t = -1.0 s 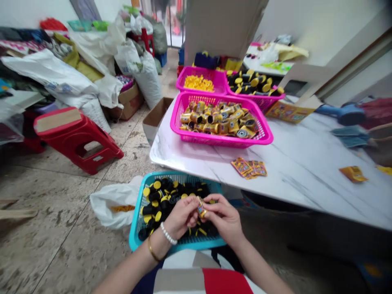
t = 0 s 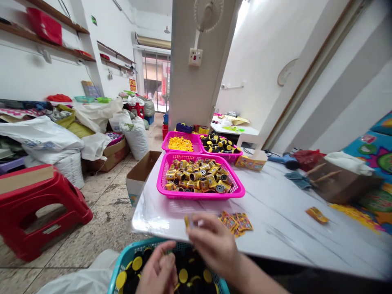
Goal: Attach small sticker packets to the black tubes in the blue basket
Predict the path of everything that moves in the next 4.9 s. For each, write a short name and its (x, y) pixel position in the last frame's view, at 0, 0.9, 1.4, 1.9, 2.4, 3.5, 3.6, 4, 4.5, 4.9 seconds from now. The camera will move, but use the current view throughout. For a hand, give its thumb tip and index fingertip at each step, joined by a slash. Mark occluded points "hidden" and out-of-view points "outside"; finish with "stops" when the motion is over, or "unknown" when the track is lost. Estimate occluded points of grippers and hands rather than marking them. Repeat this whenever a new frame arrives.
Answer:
large pink basket of labeled tubes: (200, 177) (198, 178) (240, 181) (258, 184) (252, 188) stops
left hand: (175, 249)/(177, 243) (166, 187)/(164, 180) (212, 178)/(211, 176) (225, 184)/(224, 189) (217, 194)/(215, 196) (176, 289)/(178, 293) outside outside outside outside
right hand: (194, 238)/(185, 228) (244, 182)/(239, 186) (285, 192)/(283, 193) (309, 209)/(308, 209) unknown

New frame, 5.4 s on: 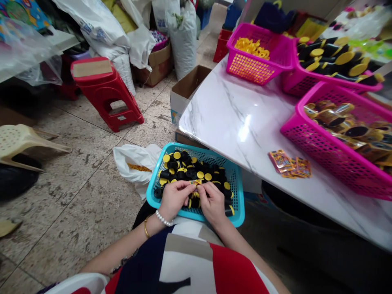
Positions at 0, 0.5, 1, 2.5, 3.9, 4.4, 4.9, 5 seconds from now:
yellow sticker sleeve: (197, 186) (191, 182) (192, 177) (195, 184) (209, 189) outside hidden hidden
black tube with yellow cap: hidden hidden (206, 184) (205, 185) (211, 190) outside hidden hidden
left hand: (197, 185)/(195, 189) (189, 177)/(188, 179) (192, 175)/(189, 177) (197, 181)/(196, 176) (211, 179)/(210, 189) (199, 188)/(200, 189) (205, 193)/(203, 194) (208, 193)/(206, 194)
right hand: (201, 187)/(197, 193) (199, 196)/(197, 193) (211, 188)/(211, 183) (206, 190)/(212, 186) (213, 193)/(212, 188) (367, 143)/outside (269, 178)/(272, 169) (277, 166)/(282, 159)

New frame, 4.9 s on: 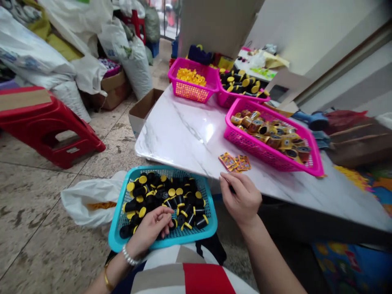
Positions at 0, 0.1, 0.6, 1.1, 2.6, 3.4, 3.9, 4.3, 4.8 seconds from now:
yellow sticker sleeve: hidden hidden hidden hidden (176, 217) (166, 212) (162, 205) (161, 200) (165, 198)
small stack of yellow sticker sleeves: hidden hidden (227, 156) (210, 163) stops
left hand: (173, 212)/(174, 213) (176, 211)/(177, 212) (175, 214)/(176, 213) (178, 196)/(180, 196) (176, 206)/(172, 214) (163, 209)/(162, 213) (159, 203)/(160, 204) (160, 195)/(160, 197) (163, 194)/(162, 197)
right hand: (220, 180)/(220, 173) (225, 168)/(226, 162) (230, 163)/(228, 164) (211, 168)/(208, 168) (175, 210)/(177, 215) (170, 212)/(169, 218) (178, 192)/(178, 185) (178, 199)/(176, 192) (175, 200)/(176, 196)

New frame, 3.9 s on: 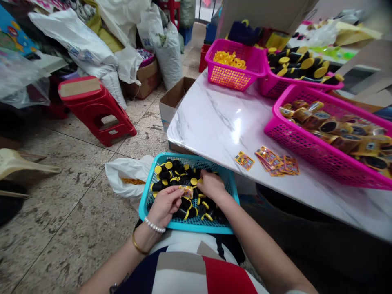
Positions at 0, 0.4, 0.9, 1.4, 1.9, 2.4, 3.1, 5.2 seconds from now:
yellow sticker sleeve: (187, 192) (187, 187) (190, 186) (192, 190) (196, 190) (194, 186) (202, 192) hidden
black tube with yellow cap: hidden (199, 187) (199, 188) (198, 190) (199, 192) (196, 186) (204, 194) hidden
left hand: (185, 190)/(185, 190) (187, 182)/(185, 184) (189, 182)/(187, 184) (193, 193)/(192, 181) (203, 191)/(205, 185) (198, 190)/(197, 185) (202, 185)/(201, 196) (167, 196)/(167, 191)
right hand: (201, 183)/(202, 177) (205, 190)/(202, 183) (201, 190)/(202, 186) (204, 196)/(203, 185) (205, 197)/(203, 186) (201, 191)/(199, 184) (206, 199)/(204, 193) (338, 115)/(354, 88)

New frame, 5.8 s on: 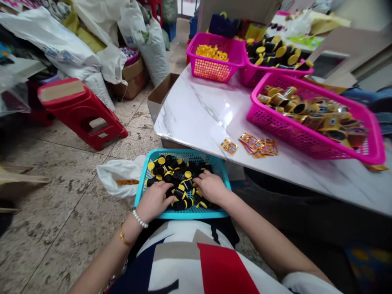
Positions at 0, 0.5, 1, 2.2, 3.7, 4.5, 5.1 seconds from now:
yellow sticker sleeve: hidden (227, 149) (225, 149) (189, 186) (172, 182) (167, 178) (169, 176)
left hand: (175, 196)/(174, 187) (196, 188)/(196, 184) (210, 160)/(209, 165) (179, 179)/(179, 182) (168, 181)/(171, 181) (165, 178)/(167, 177) (168, 175)/(169, 175)
right hand: (197, 189)/(194, 186) (224, 156)/(226, 147) (223, 159)/(223, 149) (193, 181)/(194, 189) (186, 177)/(187, 172) (188, 178)/(189, 174) (185, 184)/(182, 177)

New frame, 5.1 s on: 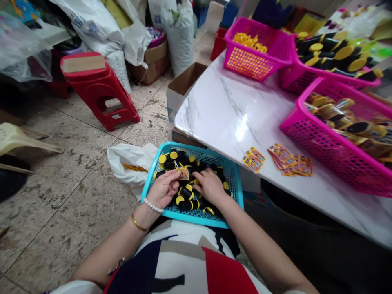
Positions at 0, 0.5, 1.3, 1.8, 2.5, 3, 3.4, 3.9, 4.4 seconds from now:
yellow sticker sleeve: (183, 174) (184, 175) (184, 179) (194, 187) (196, 181) (203, 192) (206, 191) (385, 109) hidden
black tube with yellow cap: hidden (197, 177) (194, 183) (198, 189) (198, 182) (204, 193) (206, 193) (389, 109) hidden
left hand: (182, 173)/(182, 172) (185, 174)/(185, 175) (192, 184)/(191, 178) (202, 189)/(202, 184) (203, 183)/(201, 181) (204, 183)/(199, 191) (205, 181)/(203, 192) (209, 196)/(207, 196) (207, 189)/(205, 193)
right hand: (196, 184)/(194, 176) (200, 180)/(200, 175) (197, 189)/(196, 177) (205, 195)/(201, 183) (202, 189)/(203, 182) (208, 192)/(207, 190) (205, 198)/(205, 190) (348, 127)/(385, 102) (257, 165)/(253, 162)

